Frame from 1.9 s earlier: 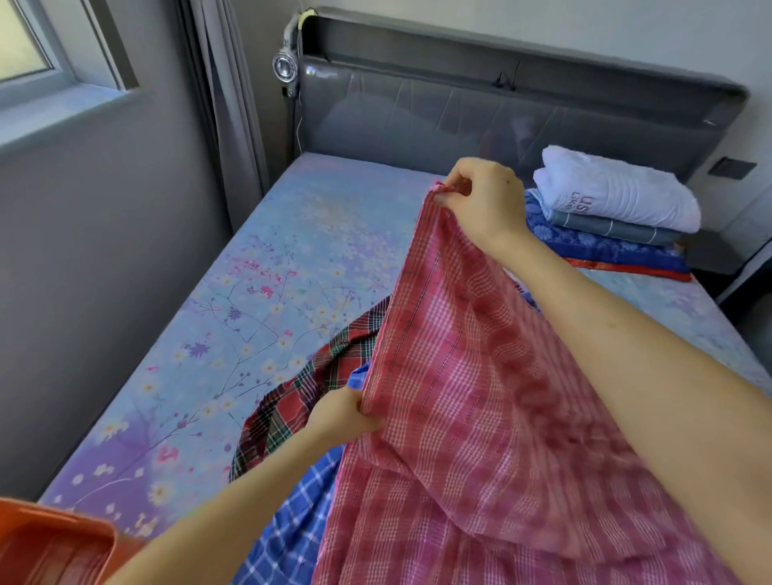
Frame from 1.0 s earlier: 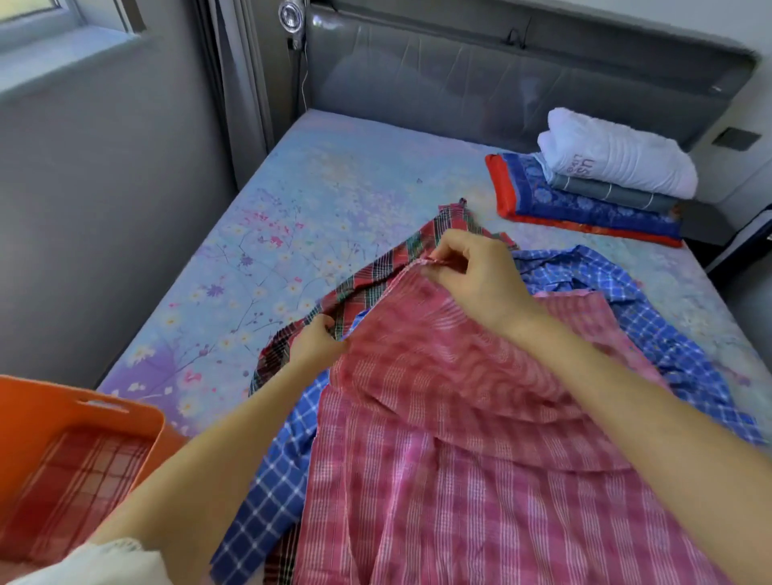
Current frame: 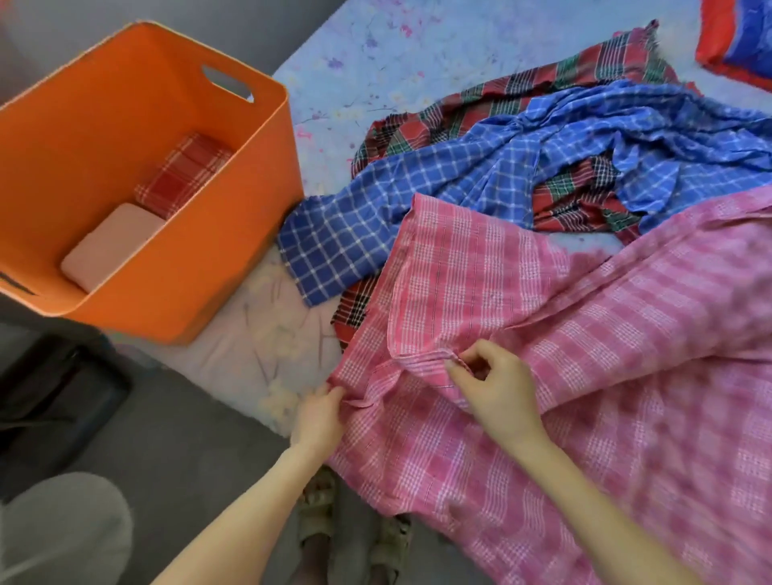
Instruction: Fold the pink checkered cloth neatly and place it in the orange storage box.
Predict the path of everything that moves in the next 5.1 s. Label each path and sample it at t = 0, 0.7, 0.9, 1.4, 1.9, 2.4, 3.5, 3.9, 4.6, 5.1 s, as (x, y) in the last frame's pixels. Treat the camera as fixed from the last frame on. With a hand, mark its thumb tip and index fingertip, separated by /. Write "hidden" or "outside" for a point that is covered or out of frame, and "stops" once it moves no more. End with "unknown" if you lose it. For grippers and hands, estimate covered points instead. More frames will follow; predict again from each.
pink checkered cloth: (567, 380) (481, 382) (470, 385) (458, 391) (444, 400) (452, 410) outside hidden hidden hidden
left hand: (342, 405)/(349, 396) (297, 441)/(295, 448) (304, 443)/(302, 448) (294, 444)/(295, 450) (281, 453)/(276, 461) (290, 458)/(259, 444) (475, 455)/(500, 430) unknown
right hand: (446, 361)/(457, 376) (367, 403)/(373, 421) (363, 399)/(371, 419) (344, 411)/(354, 426) (307, 411)/(313, 429) (295, 440)/(297, 454) (467, 494)/(480, 511) unknown

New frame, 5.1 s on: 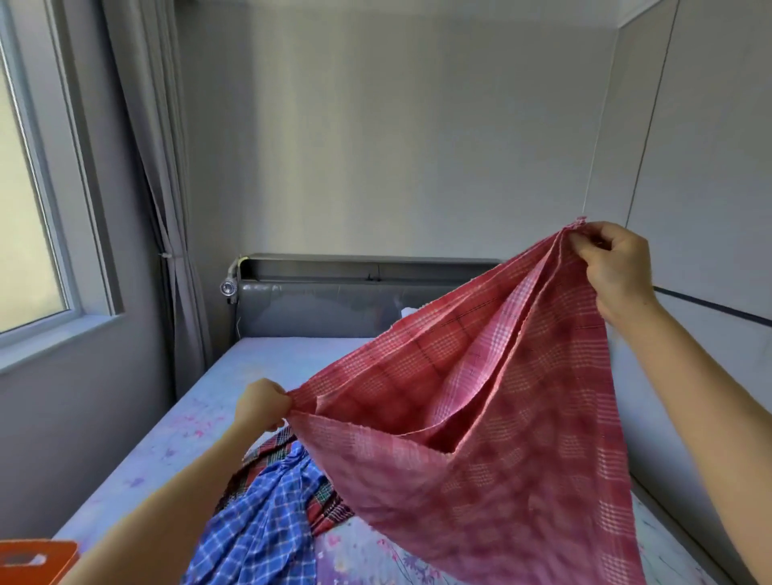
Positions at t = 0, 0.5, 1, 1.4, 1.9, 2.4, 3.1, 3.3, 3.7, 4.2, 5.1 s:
pink checkered cloth: (507, 422) (449, 473) (416, 492) (437, 488) (448, 498) (450, 497) (464, 497) (464, 496) (428, 407) (394, 354) (365, 352)
left hand: (279, 407)/(287, 416) (291, 489)/(287, 462) outside (317, 570)/outside (294, 563)/(309, 565) (263, 488)/(268, 494) (242, 499)/(239, 488) (246, 480)/(235, 494) (232, 281)/(240, 272) (215, 209)/(218, 198) (269, 260)/(272, 264)
right hand: (565, 234)/(562, 230) (504, 267)/(497, 265) (458, 286)/(450, 287) (489, 292)/(483, 294) (508, 303)/(502, 302) (553, 306)/(548, 307) (567, 316)/(561, 314) (574, 307)/(568, 305) (601, 241)/(592, 247) (602, 213)/(591, 217) (470, 277)/(470, 271)

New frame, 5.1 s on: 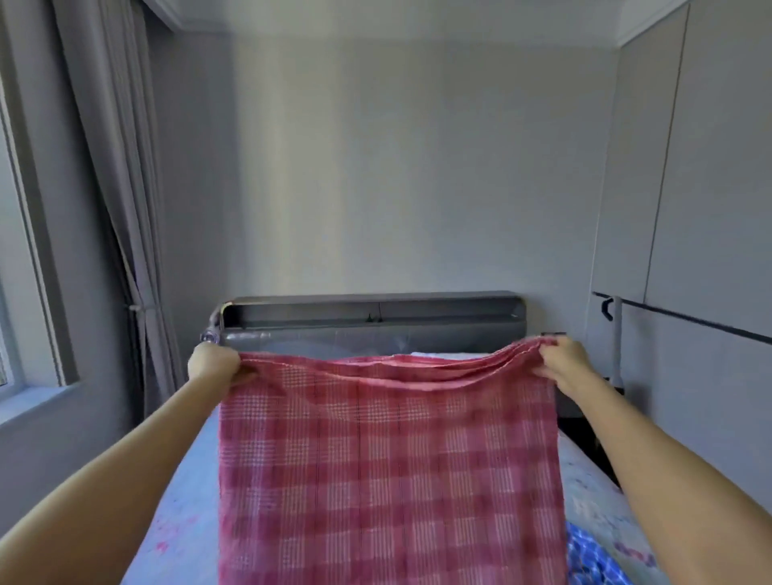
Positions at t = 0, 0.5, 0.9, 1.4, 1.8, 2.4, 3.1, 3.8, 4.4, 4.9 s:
pink checkered cloth: (392, 482) (403, 339) (412, 476) outside outside hidden outside outside outside outside
left hand: (241, 343)/(246, 348) (204, 205)/(203, 173) (175, 393)/(202, 380) outside unknown
right hand: (533, 349)/(531, 340) (607, 168)/(611, 160) (669, 400)/(668, 397) outside unknown

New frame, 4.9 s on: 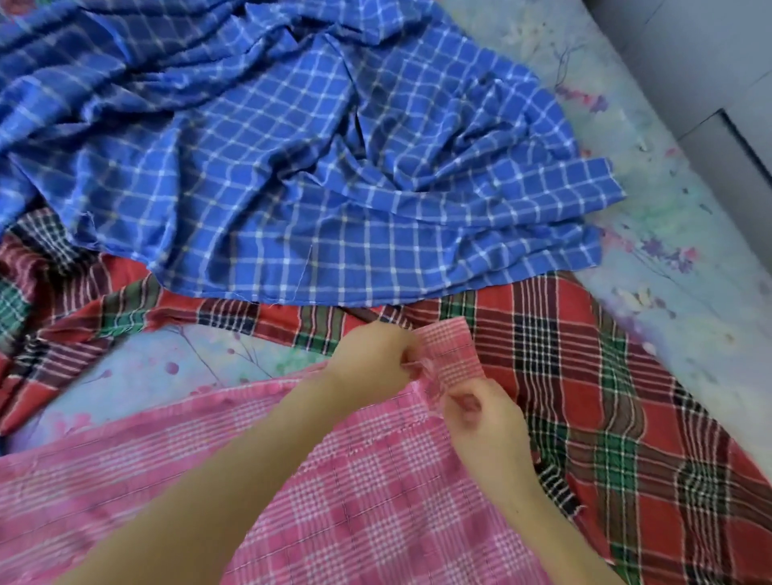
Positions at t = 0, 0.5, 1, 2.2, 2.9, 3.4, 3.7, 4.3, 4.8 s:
pink checkered cloth: (326, 495) (357, 497) (345, 500) (301, 557) outside outside outside (278, 497) (264, 493)
left hand: (423, 360)/(417, 359) (391, 375)/(399, 371) (332, 344)/(335, 340) outside outside outside outside (20, 461)/outside (392, 542)/(383, 480)
right hand: (442, 398)/(441, 402) (430, 374)/(439, 409) (474, 304)/(474, 308) (456, 319)/(453, 290) outside outside (548, 438)/(552, 455) (459, 350)/(479, 328) (491, 474)/(501, 479)

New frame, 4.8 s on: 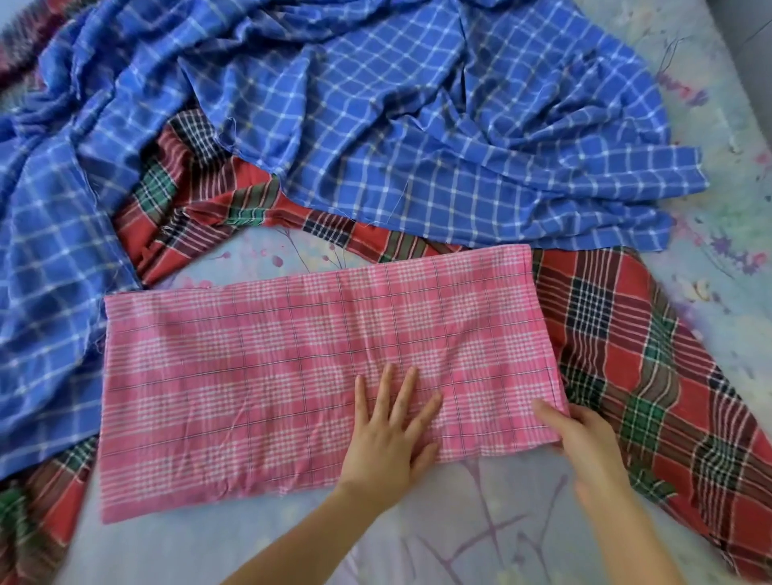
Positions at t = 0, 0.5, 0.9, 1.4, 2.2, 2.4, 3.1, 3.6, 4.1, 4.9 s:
pink checkered cloth: (332, 380) (331, 378) (270, 388) (268, 389) (146, 411) (151, 410) (133, 495) hidden hidden hidden
left hand: (433, 439)/(431, 392) (415, 454)/(422, 413) (302, 285)/(289, 297) (306, 293)/(266, 268) (56, 482)/(108, 463) (105, 485)/(110, 479) (90, 539)/(117, 525) unknown
right hand: (529, 402)/(536, 411) (517, 407)/(531, 378) (319, 513)/(319, 443) (334, 494)/(312, 438) (62, 503)/(104, 396) (103, 503)/(117, 466) (181, 548)/(210, 535) outside/(251, 575) unknown

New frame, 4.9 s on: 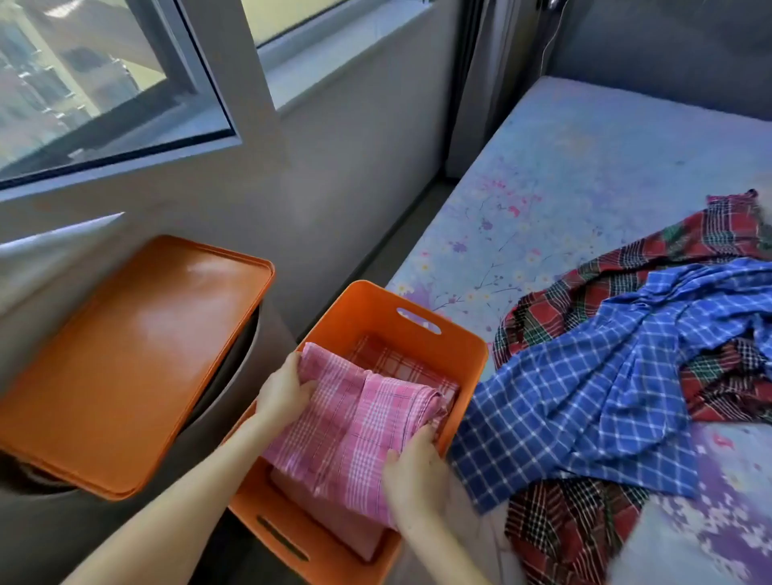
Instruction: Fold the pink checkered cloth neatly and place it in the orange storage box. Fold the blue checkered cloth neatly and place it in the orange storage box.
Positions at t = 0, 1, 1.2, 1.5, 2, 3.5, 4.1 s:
pink checkered cloth: (350, 428) (344, 464) (346, 470) (354, 479) (354, 479) hidden hidden
blue checkered cloth: (627, 362) (627, 362) (627, 362) (627, 362) (627, 362) outside outside
left hand: (317, 377)/(307, 354) (290, 466)/(334, 418) (299, 468)/(338, 417) (384, 390)/(386, 381) (678, 466)/(669, 448) outside outside
right hand: (396, 443)/(414, 431) (383, 510)/(372, 462) (380, 506)/(377, 469) (410, 434)/(406, 428) outside outside outside

